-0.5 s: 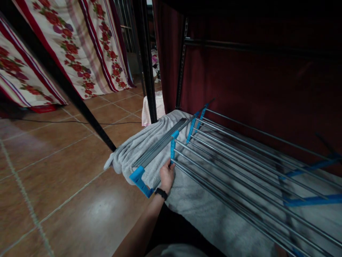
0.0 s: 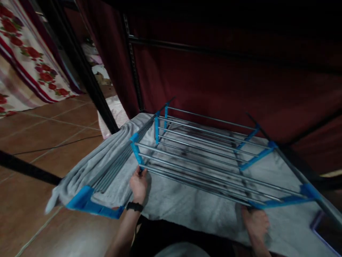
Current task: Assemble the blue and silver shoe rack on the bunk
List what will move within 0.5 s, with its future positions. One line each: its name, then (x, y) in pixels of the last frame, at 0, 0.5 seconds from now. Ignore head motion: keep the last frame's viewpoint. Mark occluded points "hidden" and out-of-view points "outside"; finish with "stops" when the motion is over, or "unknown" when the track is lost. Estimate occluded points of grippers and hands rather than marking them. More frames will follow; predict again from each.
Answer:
blue and silver shoe rack: (203, 161) (195, 155)

